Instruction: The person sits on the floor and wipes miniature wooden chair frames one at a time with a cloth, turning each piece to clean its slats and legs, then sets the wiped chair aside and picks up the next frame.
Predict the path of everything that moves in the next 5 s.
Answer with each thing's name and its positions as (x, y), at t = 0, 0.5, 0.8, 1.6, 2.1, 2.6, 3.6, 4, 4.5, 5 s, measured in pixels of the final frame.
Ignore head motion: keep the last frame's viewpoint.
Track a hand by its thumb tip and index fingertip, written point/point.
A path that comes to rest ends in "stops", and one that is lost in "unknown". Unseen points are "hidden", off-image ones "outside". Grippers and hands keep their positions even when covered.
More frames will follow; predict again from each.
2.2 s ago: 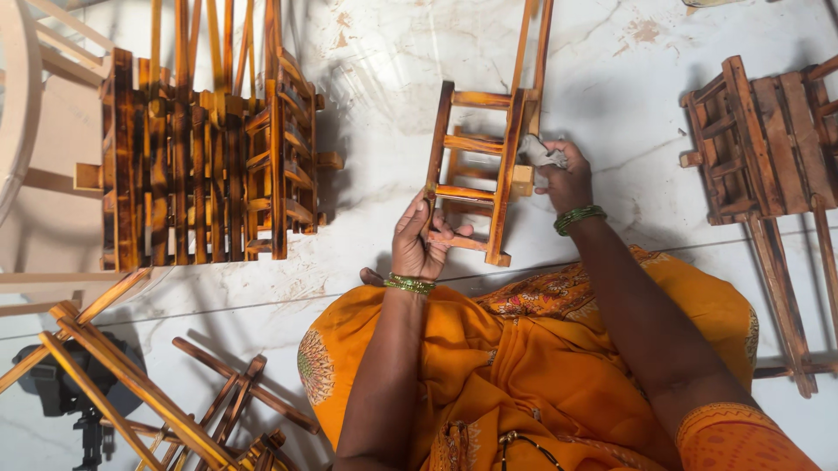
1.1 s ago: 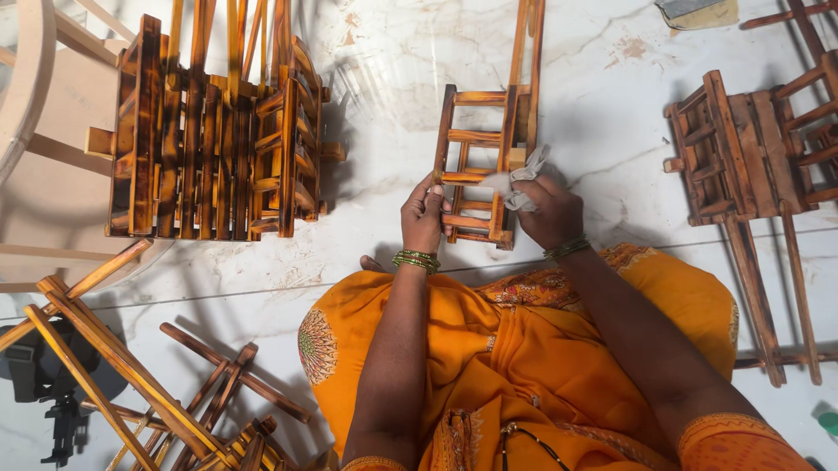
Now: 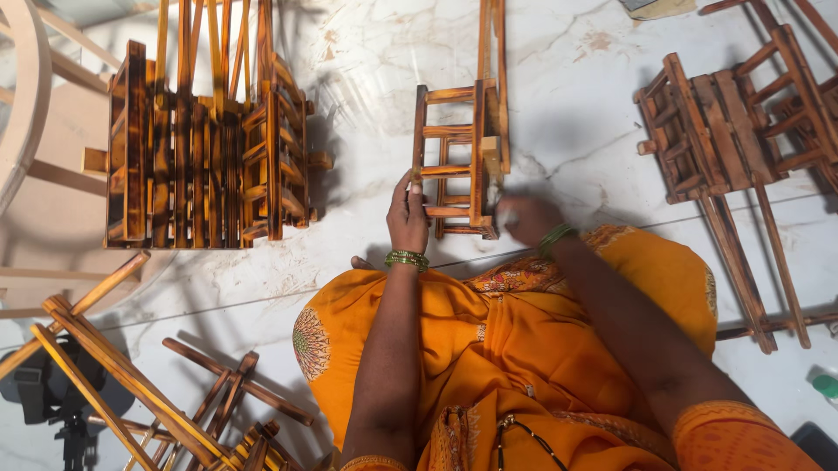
miniature wooden slatted cart frame: (465, 152) (463, 145) (464, 144) (461, 144) (459, 145) (459, 147) (448, 164) stops
small grey-white wiping cloth: (504, 216) (495, 206) (487, 216) (487, 221) (482, 220) (487, 212) (497, 137) (490, 193) (491, 195) (493, 200)
left hand: (415, 186)/(411, 171) (484, 229)/(465, 187) (479, 228)/(458, 187) (474, 223)/(457, 185) (475, 225)/(458, 186) (476, 227)/(459, 187) (460, 245)/(431, 185) (460, 242)/(439, 190) stops
right hand: (506, 228)/(498, 210) (497, 217)/(490, 206) (500, 230)/(487, 217) (486, 244)/(492, 220) (488, 246)/(493, 234) (487, 229)/(486, 198) (511, 159)/(511, 128) (509, 197)/(494, 182) (504, 205)/(501, 187) (488, 204)/(488, 188)

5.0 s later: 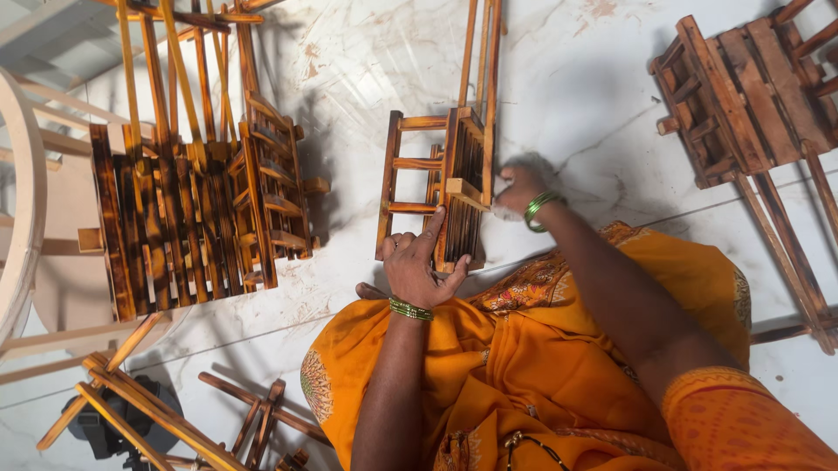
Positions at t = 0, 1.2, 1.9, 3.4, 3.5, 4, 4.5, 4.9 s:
miniature wooden slatted cart frame: (443, 175) (413, 171) (433, 183) (442, 190) stops
small grey-white wiping cloth: (503, 196) (500, 143) (501, 212) (495, 172) (491, 173) stops
left hand: (466, 257)/(439, 209) (373, 231)/(353, 203) (382, 222)/(365, 214) (462, 254)/(412, 201) (463, 252)/(413, 200) (478, 245)/(413, 200) (468, 236)/(414, 197) (473, 238)/(412, 199)
right hand: (498, 201)/(497, 185) (506, 160)/(507, 130) (509, 212)/(491, 196) (514, 176)/(499, 163) (513, 181)/(493, 167) (510, 180)/(490, 170) stops

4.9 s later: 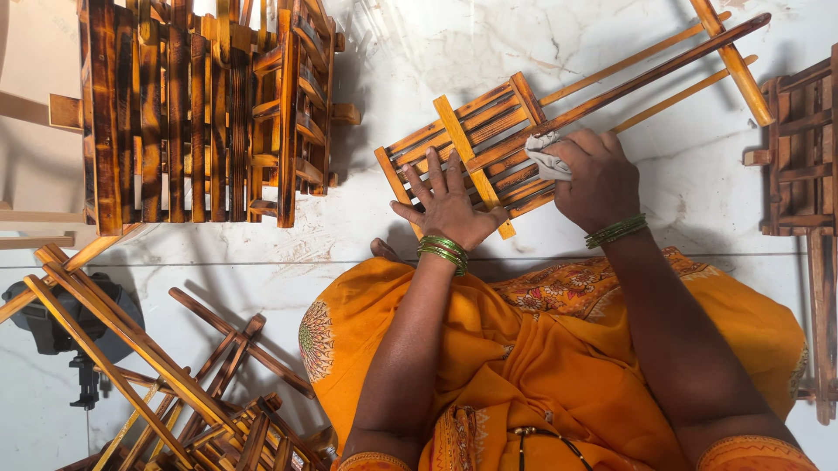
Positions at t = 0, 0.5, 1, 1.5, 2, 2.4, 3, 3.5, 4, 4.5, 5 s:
miniature wooden slatted cart frame: (484, 154) (492, 144) (488, 147) (497, 143) (479, 147) (476, 147) (474, 151) (480, 147) (481, 139) (473, 139) (446, 147)
small grey-white wiping cloth: (547, 156) (492, 201) (514, 184) (485, 205) (533, 171) (523, 177) (536, 170) (455, 214) (491, 188) (527, 168) (611, 116)
left hand: (507, 219)/(449, 157) (440, 177)/(407, 133) (418, 192)/(394, 160) (432, 196)/(391, 148) (402, 192)/(365, 138) (412, 200)/(387, 152) (460, 235)/(442, 173) (451, 233)/(449, 175) (461, 226)/(451, 163) (467, 212)/(442, 154) (422, 211)/(402, 156)
right hand: (567, 172)/(549, 153) (534, 224)/(502, 210) (551, 214)/(519, 196) (522, 226)/(495, 216) (553, 209)/(525, 195) (549, 210)/(527, 195) (552, 195)/(541, 180) (479, 229)/(447, 224) (522, 201)/(494, 192) (550, 182)/(526, 165) (614, 149)/(600, 125)

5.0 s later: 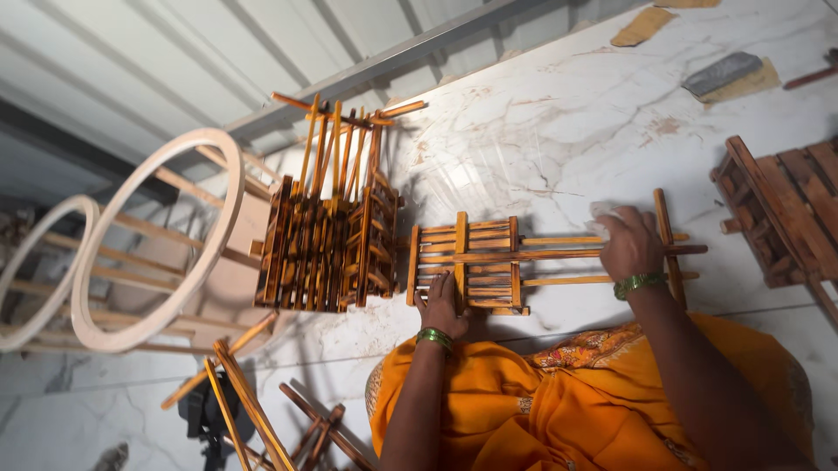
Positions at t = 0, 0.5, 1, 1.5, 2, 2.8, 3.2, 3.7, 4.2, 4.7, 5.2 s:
small grey-white wiping cloth: (602, 217) (602, 237) (559, 244) (534, 246) (611, 230) (595, 235) (573, 223) (571, 264) (658, 277) (532, 268) (505, 313)
left hand: (470, 312)/(449, 270) (465, 322)/(443, 276) (466, 321)/(442, 276) (466, 316)/(445, 274) (473, 321)/(451, 277) (481, 320)/(457, 274) (495, 313)/(457, 272) (503, 313)/(460, 268) (506, 318)/(462, 269) (505, 318)/(462, 268) (489, 322)/(458, 270)
right hand: (615, 241)/(597, 225) (609, 255)/(602, 248) (568, 268)/(555, 257) (545, 272)/(533, 258) (621, 231)/(615, 225) (595, 242)/(592, 231) (587, 239)/(583, 220) (577, 274)/(566, 265) (643, 276)/(665, 264) (541, 282)/(527, 265) (521, 322)/(496, 320)

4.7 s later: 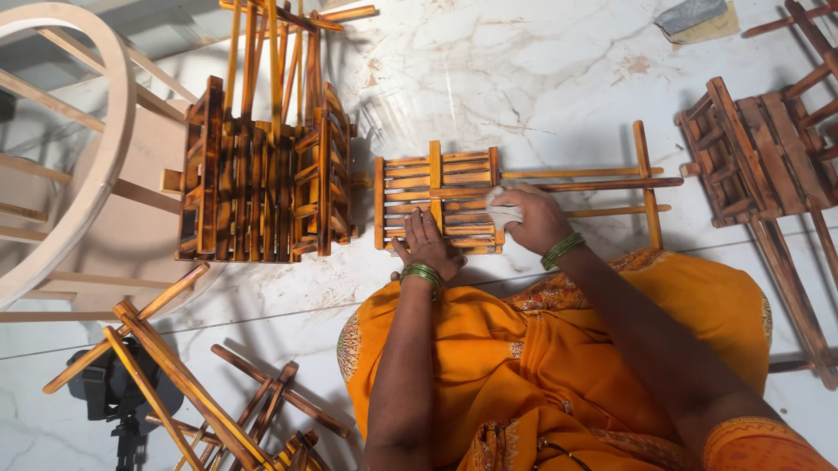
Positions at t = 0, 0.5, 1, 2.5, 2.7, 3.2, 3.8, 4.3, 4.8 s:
small grey-white wiping cloth: (503, 209) (468, 257) (632, 202) (625, 182) (635, 136) (621, 173) (531, 174) (705, 151) (602, 166)
left hand: (466, 261)/(421, 210) (449, 266)/(416, 212) (443, 263)/(410, 209) (441, 269)/(409, 215) (442, 269)/(410, 215) (448, 267)/(415, 211) (453, 253)/(426, 208) (480, 256)/(457, 194) (500, 246)/(477, 205)
right hand: (511, 224)/(498, 206) (484, 265)/(459, 263) (658, 220)/(628, 214) (648, 187)/(633, 187) (664, 156)/(640, 141) (626, 178)/(614, 174) (542, 181)/(533, 175) (690, 155)/(709, 134) (616, 188)/(614, 171)

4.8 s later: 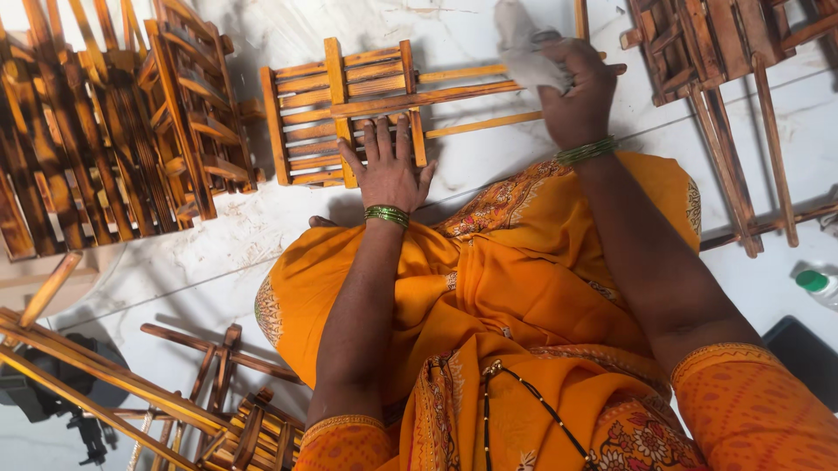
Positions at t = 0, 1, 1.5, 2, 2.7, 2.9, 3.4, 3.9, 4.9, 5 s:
miniature wooden slatted cart frame: (364, 107) (348, 93) (381, 96) (437, 93) (463, 104) (477, 97) (463, 98) (460, 103) (474, 98) (470, 98)
small grey-white wiping cloth: (529, 50) (724, 20) (746, 13) (651, 43) (515, 85) (436, 131) (442, 108) (430, 107) (445, 119) (446, 116)
left hand: (432, 162)/(398, 119) (403, 116)/(397, 89) (360, 94)/(327, 65) (360, 125)/(336, 103) (428, 137)/(410, 118) (423, 142)/(406, 117) (418, 143)/(403, 123) (417, 150)/(385, 125) (652, 400)/(654, 406) (661, 417)/(664, 419)
right hand: (547, 76)/(543, 54) (725, 12)/outside (727, 21)/outside (545, 96)/(515, 66) (550, 119)/(527, 87) (471, 130)/(442, 109) (463, 136)/(431, 115) (465, 127)/(430, 105) (472, 131)/(436, 108) (473, 130)/(436, 108)

